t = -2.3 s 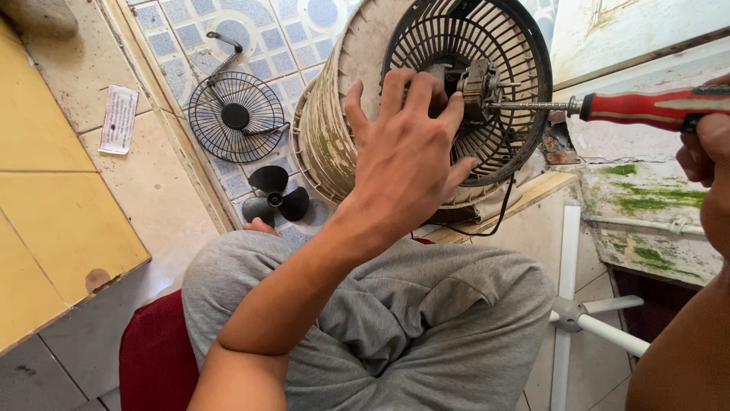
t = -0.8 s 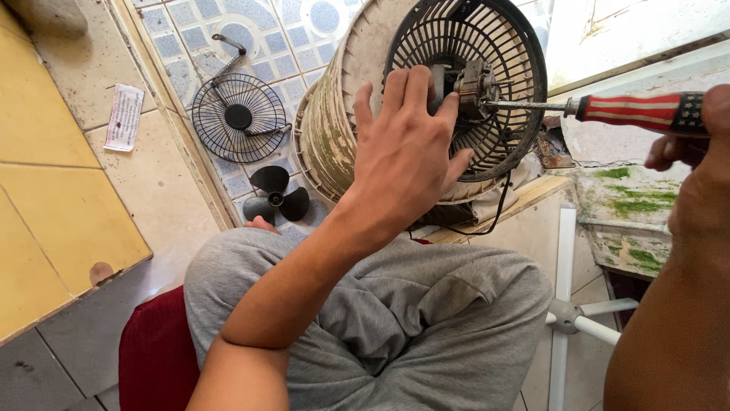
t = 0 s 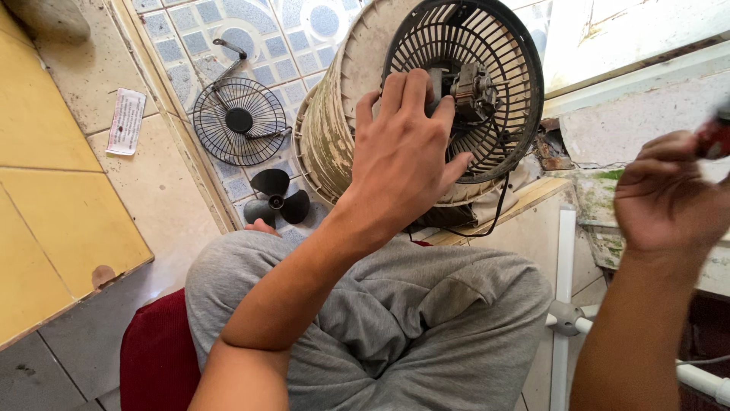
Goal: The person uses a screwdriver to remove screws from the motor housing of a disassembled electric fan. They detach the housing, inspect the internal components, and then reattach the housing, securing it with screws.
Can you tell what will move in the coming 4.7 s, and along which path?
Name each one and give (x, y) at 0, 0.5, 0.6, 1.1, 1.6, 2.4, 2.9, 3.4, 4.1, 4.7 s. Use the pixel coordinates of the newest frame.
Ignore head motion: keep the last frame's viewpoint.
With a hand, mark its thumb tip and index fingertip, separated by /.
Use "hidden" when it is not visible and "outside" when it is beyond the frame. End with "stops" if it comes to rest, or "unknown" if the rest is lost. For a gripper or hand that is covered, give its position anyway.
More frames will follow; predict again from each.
red-handled screwdriver: (714, 137) (647, 173) (627, 171) (594, 315) (527, 277) (549, 283) (571, 290) (574, 296) (539, 227) (528, 203)
metal fan motor: (471, 91) (467, 90) (471, 87) (471, 96) (471, 96) (471, 96) (471, 96) (473, 92) (484, 90) (495, 91)
left hand: (468, 159)/(443, 105) (478, 152)/(452, 105) (495, 139)/(468, 96) (596, 313)/(592, 302) (576, 300)/(499, 294) (562, 279)/(611, 241) (568, 317)/(613, 257) (557, 313)/(582, 290) (518, 240)/(519, 217) (520, 232)/(508, 203)
right hand: (729, 150)/(694, 153) (617, 239)/(587, 219) (590, 249)/(563, 215) (566, 276)/(513, 235) (474, 282)/(491, 250) (470, 259)/(481, 238) (556, 167)/(589, 157) (469, 131)/(478, 43) (477, 127)/(496, 41) (480, 121)/(513, 48)

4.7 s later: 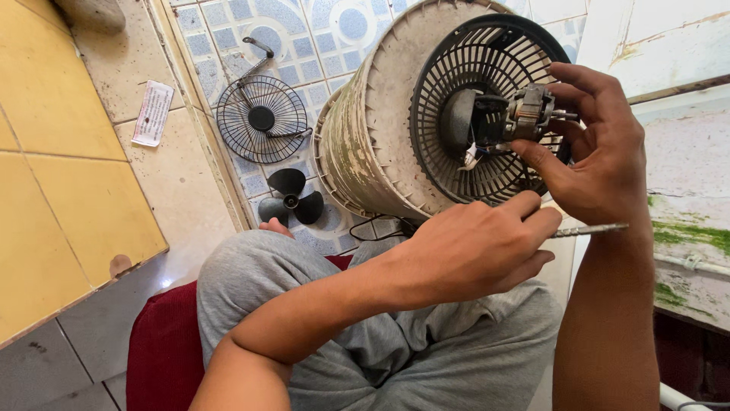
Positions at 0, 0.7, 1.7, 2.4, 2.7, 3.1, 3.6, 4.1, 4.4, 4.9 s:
red-handled screwdriver: (559, 233) (516, 213) (501, 200) (502, 200) (504, 200) (504, 200) (507, 206) (505, 202) stops
metal fan motor: (530, 113) (564, 116) (564, 107) (557, 106) (557, 98) (558, 97) (550, 97) (556, 100) stops
left hand: (548, 262)/(537, 230) (559, 229)/(510, 131) (547, 205)/(538, 122) (545, 208)/(531, 123) (545, 212)/(534, 113) (543, 212)/(532, 110) (545, 219)/(524, 117) (547, 212)/(522, 112) (547, 213)/(523, 111) (547, 206)/(523, 111)
right hand: (514, 144)/(557, 74) (541, 146)/(575, 86) (550, 133)/(572, 86) (541, 127)/(567, 79) (549, 120)/(596, 100) (554, 123)/(585, 114) (553, 122)/(570, 119) (565, 123)/(580, 119) (564, 120)/(580, 119) (556, 123)/(589, 87)

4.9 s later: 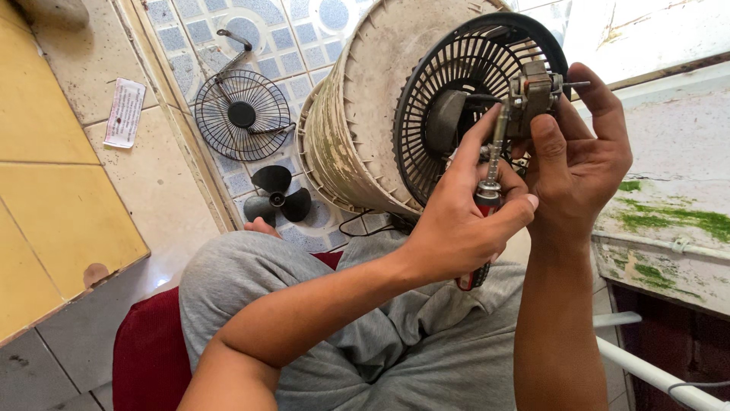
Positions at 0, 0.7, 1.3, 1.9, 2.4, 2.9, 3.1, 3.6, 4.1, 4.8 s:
red-handled screwdriver: (488, 194) (463, 189) (466, 190) (466, 187) (467, 188) (468, 186) (470, 187) (472, 186) (473, 188) (434, 90)
metal fan motor: (535, 94) (516, 116) (517, 119) (520, 119) (521, 120) (519, 119) (523, 120) (522, 121) (520, 117) (526, 116)
black plastic fan grille housing: (476, 111) (477, 113) (479, 114) (480, 113) (481, 114) (481, 112) (483, 113) (483, 113) (482, 113) (498, 119)
left hand: (532, 200)/(505, 102) (516, 188)/(525, 141) (520, 196)/(524, 156) (518, 191)/(520, 150) (522, 194)/(526, 156) (517, 193)/(521, 158) (519, 192)/(523, 157) (519, 194)/(521, 159) (519, 193)/(521, 158) (432, 103)/(482, 94)
right hand: (540, 113)/(572, 75) (567, 98)/(555, 109) (570, 99)/(565, 110) (575, 98)/(573, 113) (578, 96)/(571, 114) (572, 96)/(564, 115) (577, 96)/(571, 114) (575, 100)/(568, 117) (521, 126)/(564, 100) (526, 125)/(571, 95)

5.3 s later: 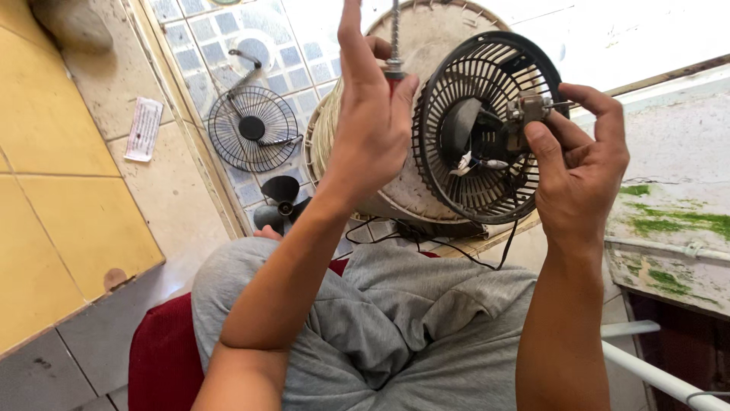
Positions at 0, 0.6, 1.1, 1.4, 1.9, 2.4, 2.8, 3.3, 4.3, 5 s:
red-handled screwdriver: (394, 71) (457, 75) (473, 74) stops
metal fan motor: (528, 114) (537, 105) (551, 108) (553, 106) (556, 102) (557, 102) (554, 101) (561, 101) (571, 101) (569, 101)
black plastic fan grille housing: (488, 128) (503, 135) (516, 130) (515, 129) (516, 123) (521, 113) stops
left hand: (408, 75)/outside (495, 115)/(496, 103) (534, 112)/(526, 101) (538, 109)/(534, 91) (538, 114)/(532, 100) (538, 115)/(533, 96) (540, 110)/(525, 96) (542, 103)/(532, 98) (562, 108)/(546, 95) (544, 114)/(555, 104)
right hand: (532, 120)/(562, 91) (538, 120)/(551, 83) (545, 123)/(564, 85) (546, 116)/(565, 81) (552, 115)/(571, 102) (556, 114)/(569, 105) (555, 115)/(565, 106) (562, 111)/(572, 105) (574, 113)/(582, 109) (566, 116)/(575, 115)

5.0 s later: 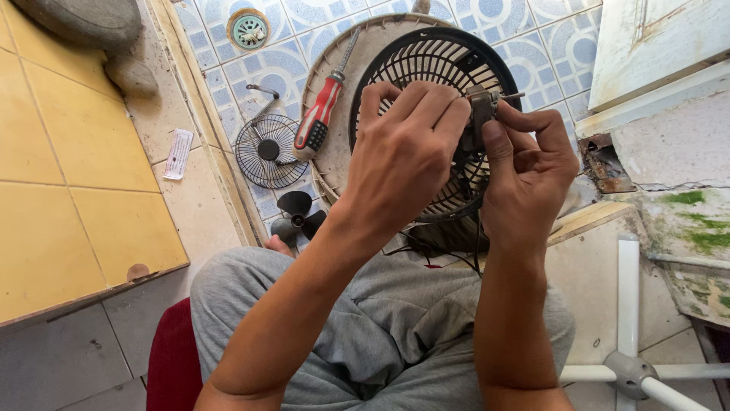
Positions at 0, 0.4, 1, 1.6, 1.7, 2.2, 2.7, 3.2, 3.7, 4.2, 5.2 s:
metal fan motor: (481, 108) (481, 108) (481, 109) (478, 110) (478, 109) (478, 108) (483, 107) (482, 107) (483, 107) (485, 108) (502, 111)
left hand: (451, 123)/(460, 112) (455, 120)/(458, 107) (466, 118)/(454, 109) (461, 124)/(452, 111) (461, 124)/(451, 112) (459, 120)/(455, 108) (461, 125)/(454, 114) (462, 118)/(455, 110) (464, 122)/(462, 108) (464, 125)/(466, 91) (503, 124)/(486, 97)
right hand: (489, 124)/(499, 122) (490, 123)/(501, 119) (485, 126)/(512, 103) (479, 127)/(503, 103) (482, 125)/(499, 108) (488, 125)/(497, 112) (488, 123)/(510, 108) (489, 128)/(504, 111) (494, 126)/(504, 115) (492, 128)/(502, 113) (543, 118)/(525, 102)

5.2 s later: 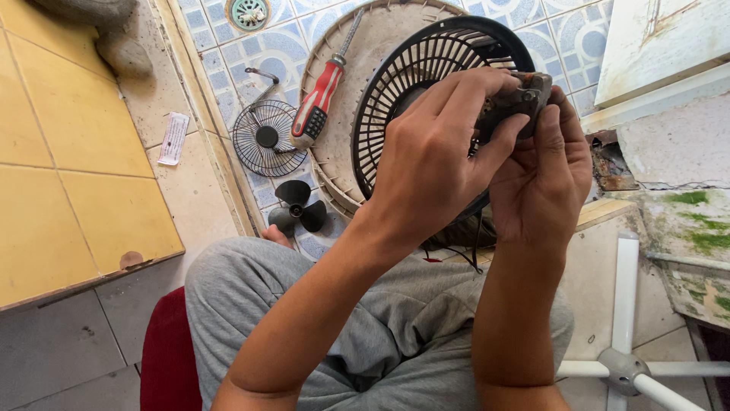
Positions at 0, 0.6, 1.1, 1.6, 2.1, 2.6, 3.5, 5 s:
black plastic fan grille housing: (440, 118) (440, 117) (438, 122) (436, 128) (430, 131) stops
left hand: (522, 116)/(505, 87) (509, 112)/(504, 92) (504, 112)/(502, 102) (490, 100)/(489, 88) (488, 98)/(489, 87) (490, 98)/(495, 78) (490, 100)/(493, 88) (484, 102)/(490, 93)
right hand: (561, 112)/(543, 94) (558, 112)/(545, 90) (540, 119)/(540, 97) (492, 129)/(526, 98) (492, 137)/(523, 120) (488, 139)/(524, 122) (486, 137)/(523, 119) (478, 134)/(520, 112)

